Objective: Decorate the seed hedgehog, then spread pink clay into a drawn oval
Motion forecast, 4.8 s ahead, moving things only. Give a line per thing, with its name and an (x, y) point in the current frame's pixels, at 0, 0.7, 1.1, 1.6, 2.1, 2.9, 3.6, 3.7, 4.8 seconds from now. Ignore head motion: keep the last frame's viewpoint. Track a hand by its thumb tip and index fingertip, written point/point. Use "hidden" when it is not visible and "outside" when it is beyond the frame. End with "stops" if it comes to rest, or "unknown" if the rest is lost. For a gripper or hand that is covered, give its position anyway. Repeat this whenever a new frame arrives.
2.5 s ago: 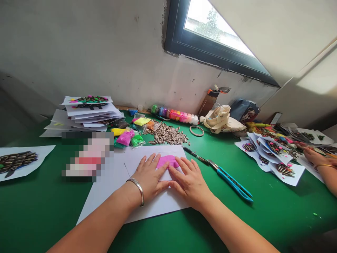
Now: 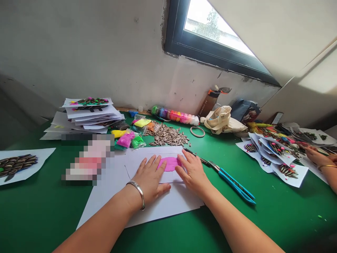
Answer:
pink clay piece: (170, 164) (168, 164) (169, 164) (169, 165) (165, 165) (165, 166) (159, 167) (158, 166) (160, 168)
left hand: (170, 185)/(166, 163) (169, 185)/(166, 163) (169, 184)/(167, 162) (169, 184)/(166, 162) (157, 170)/(157, 160) (153, 168)/(154, 170) (152, 169)/(154, 167) stops
right hand: (176, 168)/(176, 156) (176, 168)/(175, 158) (177, 171)/(177, 161) (172, 175)/(172, 160) (172, 177)/(172, 160) (170, 176)/(169, 158) (156, 176)/(154, 163) (156, 177)/(154, 166) (157, 176)/(155, 163)

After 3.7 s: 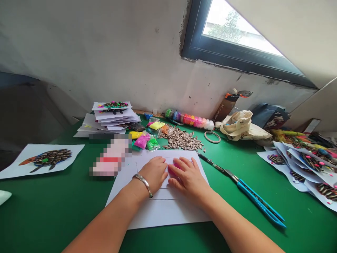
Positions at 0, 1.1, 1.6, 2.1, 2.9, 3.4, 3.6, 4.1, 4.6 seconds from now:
left hand: (167, 171)/(169, 170) (168, 172)/(169, 171) (166, 172)/(168, 169) (167, 170)/(172, 168) (171, 176)/(173, 166) stops
right hand: (171, 179)/(169, 168) (172, 179)/(170, 165) (172, 178)/(171, 168) (180, 174)/(179, 158) (186, 177)/(181, 160) (178, 173)/(177, 160) stops

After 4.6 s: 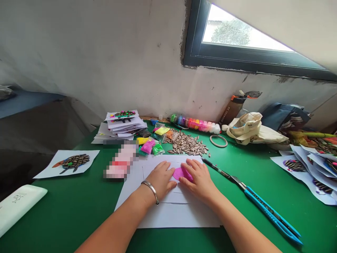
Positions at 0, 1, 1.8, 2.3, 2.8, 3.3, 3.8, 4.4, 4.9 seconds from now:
right hand: (181, 178)/(181, 166) (199, 194)/(193, 178) (201, 192)/(195, 179) (202, 188)/(196, 182) (202, 187)/(196, 183) (203, 185)/(196, 179) (202, 184)/(196, 176) (201, 184)/(197, 173) (200, 182)/(197, 172)

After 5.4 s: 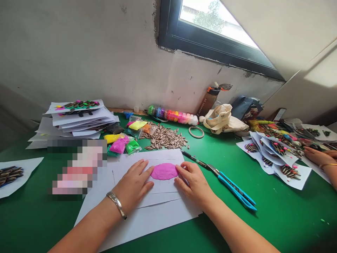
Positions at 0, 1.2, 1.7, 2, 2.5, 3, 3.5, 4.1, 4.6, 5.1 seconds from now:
right hand: (177, 179)/(174, 167) (164, 175)/(162, 163) (162, 177)/(161, 163) (158, 179)/(157, 167) (159, 178)/(158, 166) (160, 179)/(157, 167) (166, 183)/(162, 168) (171, 192)/(165, 172) (172, 187)/(168, 176) (172, 190)/(168, 179)

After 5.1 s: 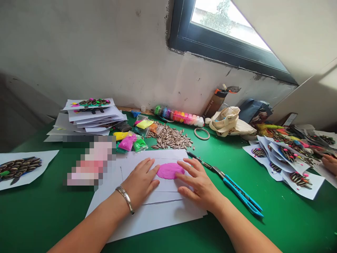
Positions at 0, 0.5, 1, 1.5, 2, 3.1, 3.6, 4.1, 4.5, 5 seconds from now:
right hand: (178, 189)/(174, 178) (177, 192)/(174, 181) (171, 196)/(166, 182) (169, 193)/(164, 180) (166, 199)/(160, 178) (158, 190)/(156, 170) (159, 187)/(158, 168) (159, 187)/(159, 169) (160, 184)/(162, 168) (165, 178)/(167, 166)

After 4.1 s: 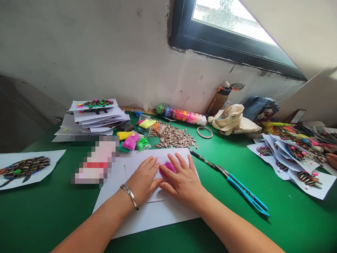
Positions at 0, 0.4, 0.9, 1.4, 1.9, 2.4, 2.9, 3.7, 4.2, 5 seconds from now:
left hand: (160, 178)/(162, 164) (162, 179)/(162, 164) (160, 179)/(162, 165) (161, 179)/(162, 164) (160, 179)/(161, 165) (160, 179)/(161, 164) (160, 179)/(161, 164) (161, 179)/(161, 165) (160, 180)/(161, 165) (142, 164)/(145, 151)
right hand: (162, 185)/(161, 167) (163, 182)/(165, 166) (168, 176)/(170, 164) (169, 177)/(170, 165) (173, 174)/(174, 164) (174, 174)/(173, 165) (177, 174)/(175, 163) (172, 179)/(172, 169) (170, 183)/(169, 169) (171, 183)/(168, 168)

